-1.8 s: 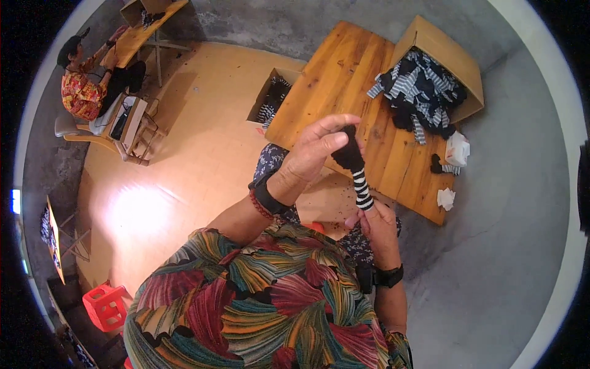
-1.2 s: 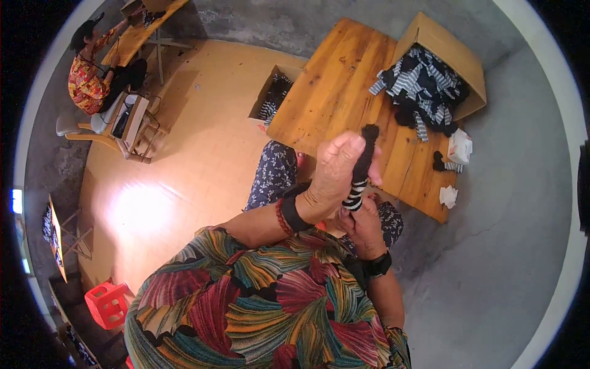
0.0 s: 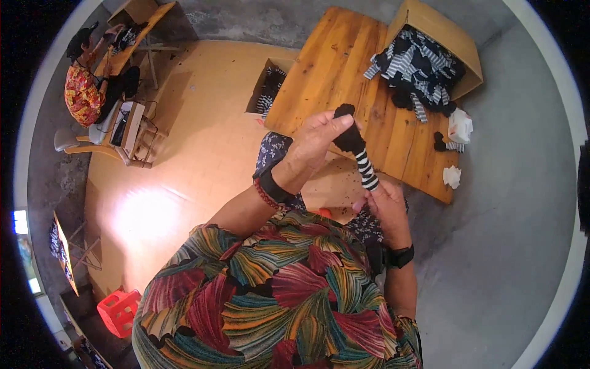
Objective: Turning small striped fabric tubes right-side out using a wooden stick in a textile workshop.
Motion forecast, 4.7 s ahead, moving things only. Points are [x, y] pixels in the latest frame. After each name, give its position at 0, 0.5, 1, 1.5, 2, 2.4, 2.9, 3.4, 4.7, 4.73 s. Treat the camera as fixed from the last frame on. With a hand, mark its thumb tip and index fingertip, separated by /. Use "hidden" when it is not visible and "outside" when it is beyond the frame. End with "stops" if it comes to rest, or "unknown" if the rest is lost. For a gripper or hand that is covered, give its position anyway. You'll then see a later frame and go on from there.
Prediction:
dark wooden stick with yellow band: [373, 191] [367, 183] [360, 175] [377, 143] [386, 152] [393, 136] [384, 141] [364, 144] [381, 143] [378, 142]
striped fabric tube with black foot: [360, 150] [354, 156] [326, 136] [348, 150] [351, 154] [362, 172] [360, 161] [360, 168] stops
left hand: [347, 120]/[357, 128] [352, 133]/[352, 138] [314, 96]/[321, 104] [347, 107]/[354, 123] [340, 123]/[343, 124] [360, 174]/[367, 162] [353, 165]/[358, 160] [354, 169]/[362, 164] [354, 170]/[354, 166] [354, 171]/[354, 167]
right hand: [372, 183]/[368, 195] [365, 182]/[362, 193] [374, 187]/[376, 195] [371, 172]/[370, 166] [373, 183]/[369, 180] [373, 166]/[373, 168] [377, 171]/[375, 167] [366, 178]/[368, 174] [358, 177]/[362, 175] [357, 177]/[363, 177]

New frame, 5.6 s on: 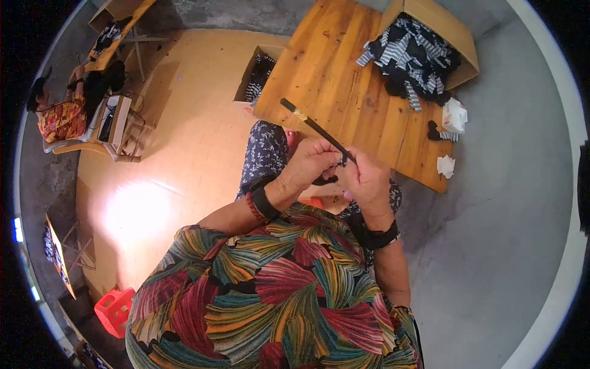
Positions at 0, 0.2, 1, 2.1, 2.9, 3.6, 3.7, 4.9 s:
dark wooden stick with yellow band: [324, 135] [343, 130] [356, 132] [390, 128] [378, 124] [395, 120] [400, 119] [379, 128]
striped fabric tube with black foot: [337, 165] [344, 155] [338, 153] [335, 149] [338, 161] [349, 168] [348, 168] [337, 130]
left hand: [339, 152]/[342, 156] [337, 153]/[340, 154] [340, 156]/[343, 156] [334, 151]/[340, 147] [332, 165]/[339, 160] [342, 180]/[346, 180] [340, 182]/[345, 181] [333, 145]/[334, 142]
right hand: [353, 161]/[350, 150] [367, 159]/[367, 151] [352, 164]/[352, 158] [366, 161]/[365, 154] [365, 167]/[361, 161] [377, 150]/[372, 157] [381, 149]/[375, 155] [355, 158]/[354, 156]

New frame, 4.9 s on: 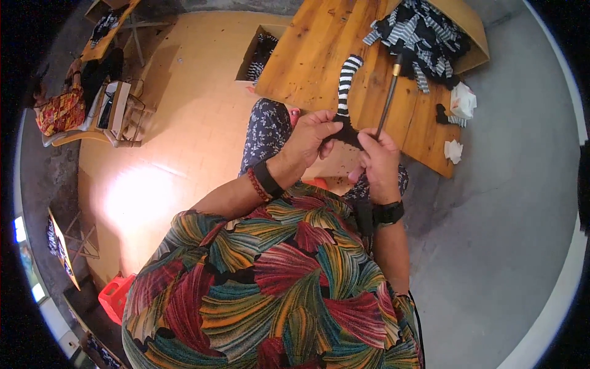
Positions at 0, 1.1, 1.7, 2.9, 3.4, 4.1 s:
dark wooden stick with yellow band: [387, 106] [371, 99] [361, 101] [432, 89] [406, 110] [366, 108]
striped fabric tube with black foot: [343, 107] [320, 151] [326, 149] hidden hidden hidden
striped fabric tube with black foot: hidden hidden hidden hidden [402, 110] [352, 122]
left hand: [339, 123]/[340, 120] [337, 127]/[341, 141] [314, 154]/[321, 156] [314, 114]/[317, 107] [345, 140]/[345, 135] [348, 121]/[351, 114]
right hand: [361, 137]/[360, 135] [361, 126]/[357, 123] [354, 124]/[350, 128] [427, 101]/[429, 105] [399, 121]/[401, 125] [355, 126]/[349, 127]

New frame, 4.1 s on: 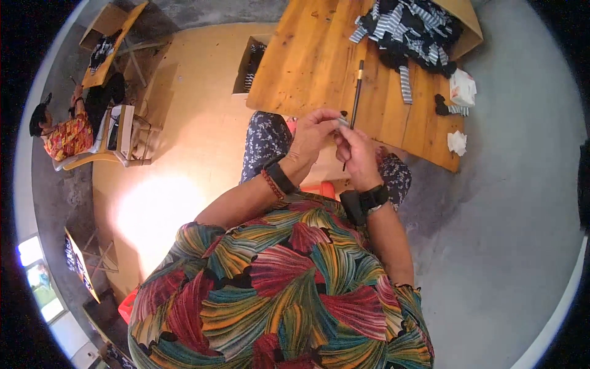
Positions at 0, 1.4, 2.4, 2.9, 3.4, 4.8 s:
dark wooden stick with yellow band: [355, 107] [341, 104] [356, 112] [349, 104] [342, 113] [345, 110]
striped fabric tube with black foot: [342, 123] [343, 127] [346, 138] [336, 131] [333, 143] [336, 133]
left hand: [338, 123]/[341, 116] [334, 127]/[340, 128] [340, 128]/[341, 132] [332, 130]/[333, 132] [327, 140]/[334, 135] [328, 138]/[335, 134]
right hand: [345, 127]/[340, 129] [341, 130]/[339, 133] [349, 135]/[346, 138] [342, 134]/[340, 136] [339, 142]/[340, 146] [330, 141]/[337, 141]

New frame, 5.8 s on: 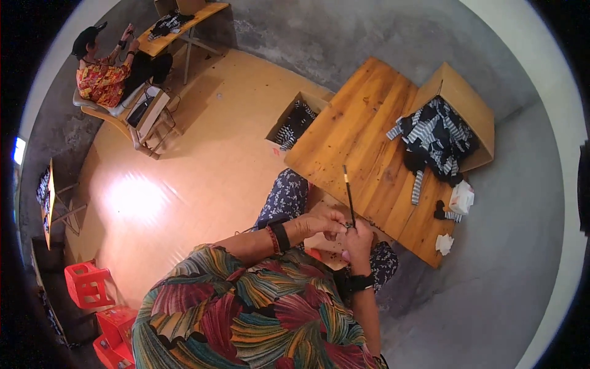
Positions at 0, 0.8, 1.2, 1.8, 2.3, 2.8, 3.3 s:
dark wooden stick with yellow band: [351, 207] [371, 183] [368, 177] [375, 192] [360, 196] [363, 185] [372, 194]
striped fabric tube with black foot: [347, 226] [352, 198] [356, 199] [352, 213] [342, 222] [352, 200] [353, 213]
left hand: [345, 226]/[342, 228] [347, 191]/[347, 195] [355, 192]/[350, 192] [355, 211]/[355, 201] [341, 215]/[348, 214] [346, 195]/[349, 190] [349, 206]/[354, 201]
right hand: [351, 227]/[350, 226] [353, 205]/[353, 207] [357, 198]/[355, 199] [359, 211]/[360, 214] [350, 215]/[351, 218] [358, 205]/[358, 205] [358, 216]/[352, 215]

